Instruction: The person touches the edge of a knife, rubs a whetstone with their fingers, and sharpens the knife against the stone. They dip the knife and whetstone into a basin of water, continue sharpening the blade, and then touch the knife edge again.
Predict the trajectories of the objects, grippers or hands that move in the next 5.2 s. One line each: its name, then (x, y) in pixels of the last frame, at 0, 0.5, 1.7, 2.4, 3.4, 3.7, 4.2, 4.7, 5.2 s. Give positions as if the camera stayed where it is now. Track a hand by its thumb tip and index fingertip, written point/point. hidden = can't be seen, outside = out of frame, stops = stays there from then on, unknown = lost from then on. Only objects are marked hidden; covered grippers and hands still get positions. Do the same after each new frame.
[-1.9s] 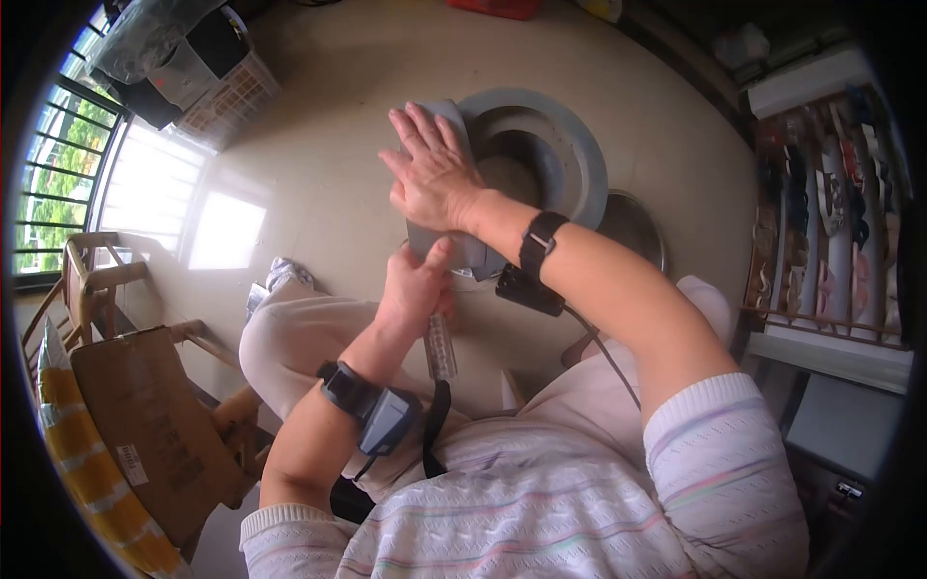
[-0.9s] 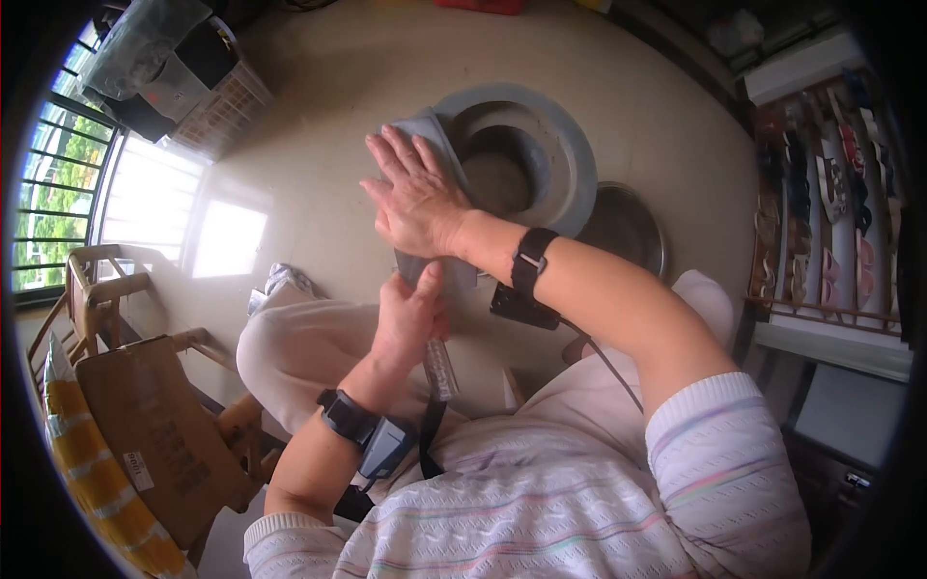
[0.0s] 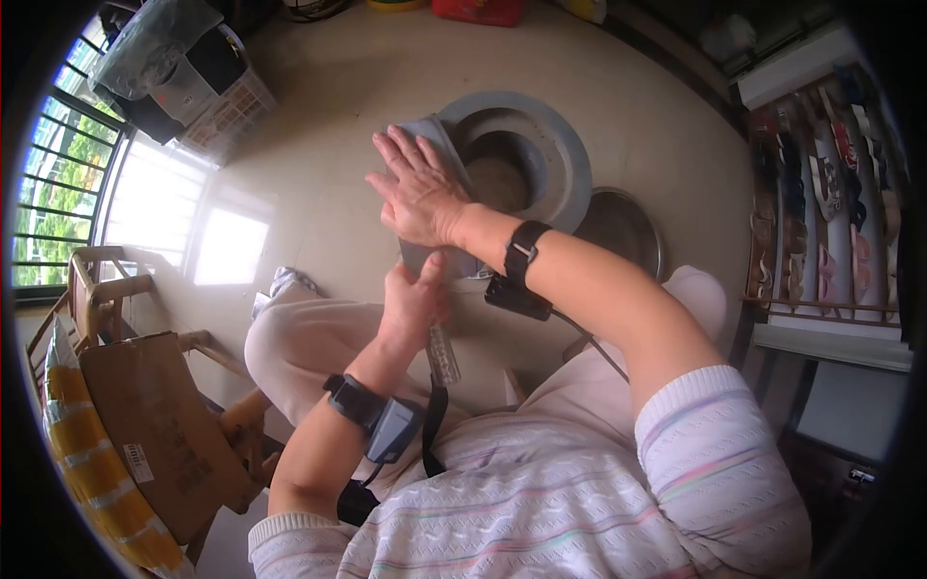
steel cleaver: (436, 229) (427, 214) (435, 239) (424, 203) (419, 197) (435, 252) (435, 271) (433, 290) (440, 308)
left hand: (439, 249)/(434, 274) (433, 240)/(428, 266) (447, 262)/(441, 289) (431, 223)/(424, 250) (425, 211)/(416, 242) (444, 284)/(442, 308) (442, 298)/(438, 327) (439, 325)/(432, 344) (444, 339)/(434, 357)
right hand: (384, 206)/(375, 177) (380, 196)/(371, 164) (388, 215)/(378, 186) (377, 180)/(375, 153) (379, 165)/(376, 141) (390, 239)/(384, 205) (389, 258)/(376, 223) (385, 275)/(378, 236) (391, 286)/(383, 247)

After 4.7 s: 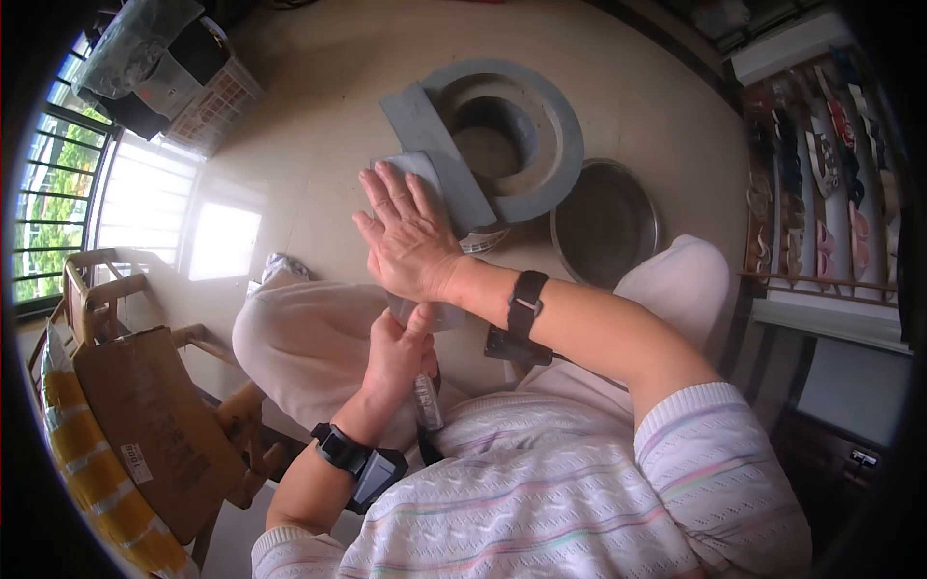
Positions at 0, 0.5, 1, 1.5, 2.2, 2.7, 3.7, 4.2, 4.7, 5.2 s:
steel cleaver: (422, 263) (429, 282) (536, 195) (639, 239) (587, 279) (588, 283) (562, 297) (611, 265) (616, 267) (629, 270)
left hand: (428, 299)/(423, 320) (434, 314)/(425, 334) (513, 306)/(497, 249) (575, 271)/(569, 266) (553, 264)/(559, 262) (545, 277)/(554, 270) (492, 229)/(498, 246) (551, 308)/(558, 300) (570, 335)/(577, 323) (576, 336)/(578, 326)
right hand: (371, 250)/(363, 211) (378, 262)/(368, 222) (515, 323)/(490, 276) (646, 312)/(630, 323) (612, 343)/(605, 364) (613, 347)/(602, 363) (601, 365)/(593, 383) (625, 330)/(621, 357) (631, 330)/(624, 345) (635, 334)/(625, 347)

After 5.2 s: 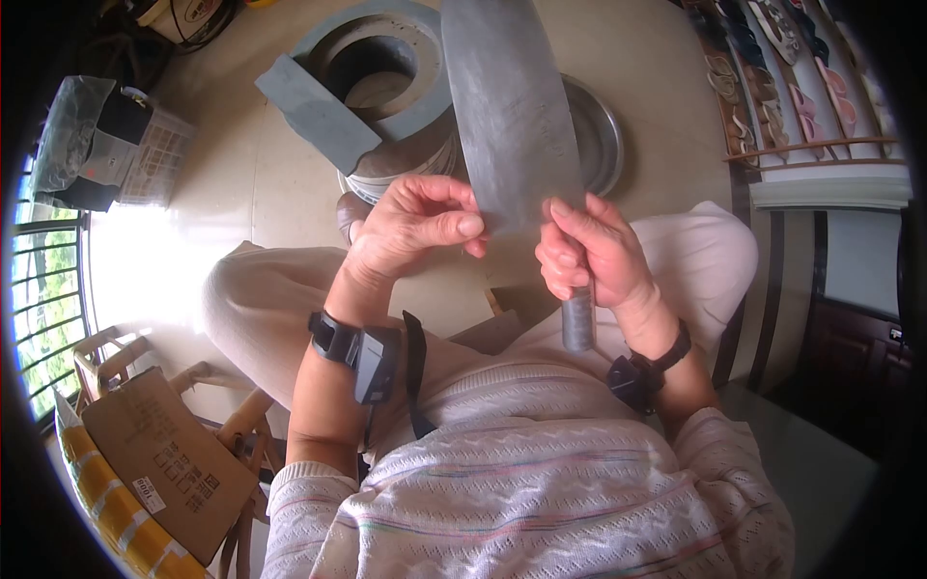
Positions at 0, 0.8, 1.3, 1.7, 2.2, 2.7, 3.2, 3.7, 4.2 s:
steel cleaver: (517, 123) (516, 121) (389, 77) (289, 171) (297, 217) (297, 152) (387, 79) (479, 69) (439, 91)
long gray whetstone: (319, 113) (319, 113) (319, 113) (319, 113) (319, 113) (312, 101) (375, 129) (333, 118) (313, 107)
left hand: (477, 221)/(483, 212) (487, 213)/(484, 217) (339, 168)/(366, 182) (276, 177)/(293, 173) (288, 226)/(296, 216) (315, 173)/(329, 167) (359, 178)/(370, 177) (258, 146)/(273, 149) (244, 105)/(259, 105)
right hand: (561, 200)/(555, 220) (556, 202)/(551, 225) (488, 168)/(484, 137) (367, 184)/(342, 137) (389, 208)/(338, 179) (393, 159)/(346, 116) (491, 149)/(463, 94) (558, 165)/(544, 111) (536, 183)/(518, 132)

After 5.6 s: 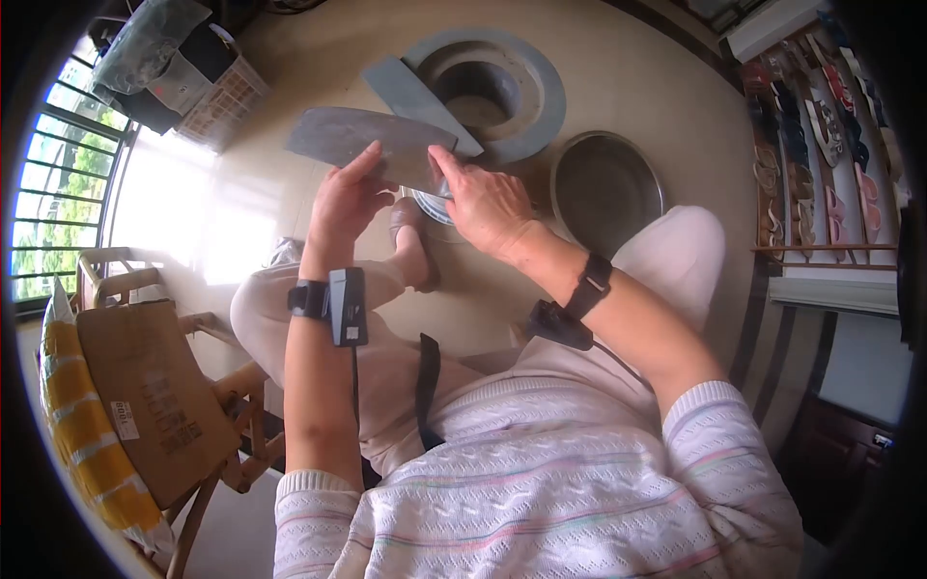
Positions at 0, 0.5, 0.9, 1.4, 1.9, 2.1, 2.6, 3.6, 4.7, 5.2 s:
steel cleaver: (385, 148) (381, 154) (376, 171) (370, 155) (371, 174) (367, 164) (381, 171) (368, 167) (402, 149) (505, 133)
long gray whetstone: (422, 106) (422, 106) (422, 106) (422, 106) (422, 106) (422, 106) (422, 106) (422, 106) (432, 87) hidden
left hand: (373, 152)/(384, 154) (379, 173)/(386, 164) (373, 169)/(386, 170) (364, 159)/(377, 164) (365, 174)/(379, 178) (366, 165)/(378, 171) (377, 171)/(388, 173) (364, 167)/(373, 169) (434, 214)/(436, 218) (434, 159)/(448, 170)
right hand: (454, 202)/(436, 148) (472, 208)/(439, 154) (469, 214)/(431, 166) (463, 200)/(424, 154) (466, 218)/(421, 168) (470, 214)/(423, 157) (475, 212)/(432, 164) (460, 205)/(419, 159) (525, 200)/(474, 140) (599, 233)/(590, 158)

